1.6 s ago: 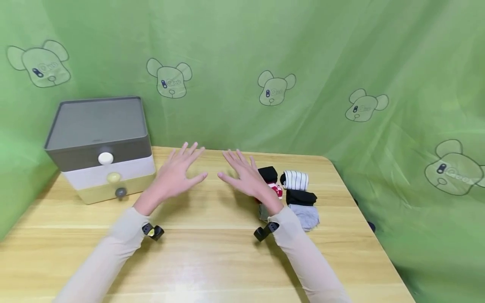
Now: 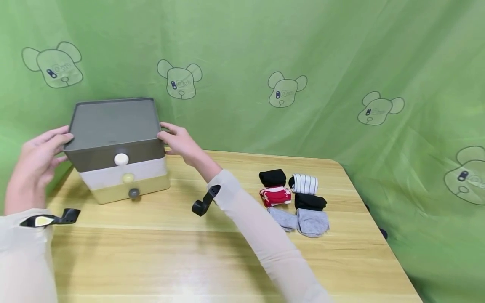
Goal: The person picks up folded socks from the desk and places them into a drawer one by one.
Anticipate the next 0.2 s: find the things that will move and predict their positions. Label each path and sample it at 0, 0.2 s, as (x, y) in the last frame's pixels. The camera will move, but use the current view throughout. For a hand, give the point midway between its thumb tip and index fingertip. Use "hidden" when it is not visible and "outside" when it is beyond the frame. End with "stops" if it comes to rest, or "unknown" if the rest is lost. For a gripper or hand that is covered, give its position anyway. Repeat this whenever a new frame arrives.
three-tier drawer cabinet: (119, 150) (131, 151)
dark gray drawer with white knob: (119, 155) (131, 157)
white drawer with yellow knob: (126, 174) (137, 176)

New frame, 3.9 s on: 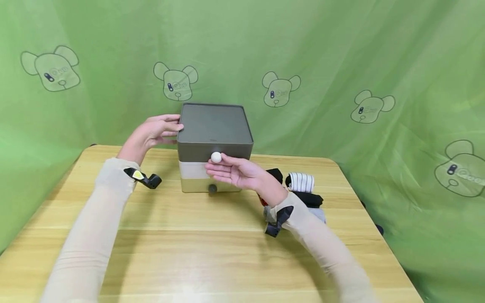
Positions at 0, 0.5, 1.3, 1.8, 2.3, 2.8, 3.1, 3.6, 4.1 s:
dark gray drawer with white knob: (215, 153) (215, 161) (218, 185) (215, 189) stops
right hand: (228, 158) (228, 167) (231, 192) (229, 196) (233, 202) (277, 172) (288, 187) (289, 208) (287, 214)

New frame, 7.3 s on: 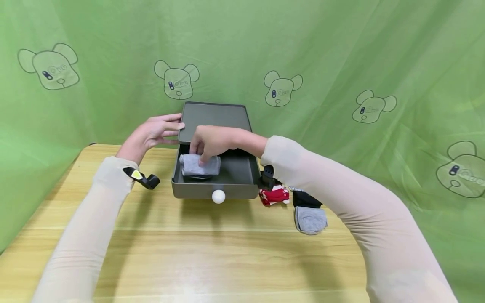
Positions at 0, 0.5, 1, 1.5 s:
right hand: (209, 162) (207, 165) (212, 157) (242, 156)

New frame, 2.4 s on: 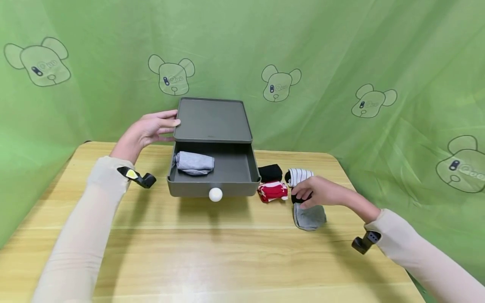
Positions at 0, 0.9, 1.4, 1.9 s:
folded gray socks: (309, 216) (308, 218) (308, 218) (304, 202)
right hand: (308, 201) (313, 212) (312, 213) (310, 201)

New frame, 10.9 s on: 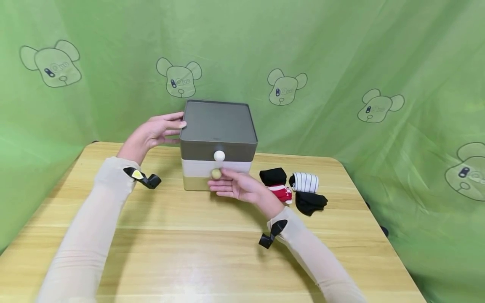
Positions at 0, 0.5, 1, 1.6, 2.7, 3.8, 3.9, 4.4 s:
white drawer with yellow knob: (217, 170) (216, 174) (217, 189) (217, 205) stops
red and white patterned socks: (281, 194) (281, 194) (281, 194) (281, 194) (281, 194) (278, 201) stops
right hand: (230, 173) (229, 177) (229, 192) (230, 208) (262, 185) (285, 195) (285, 196) (287, 198)

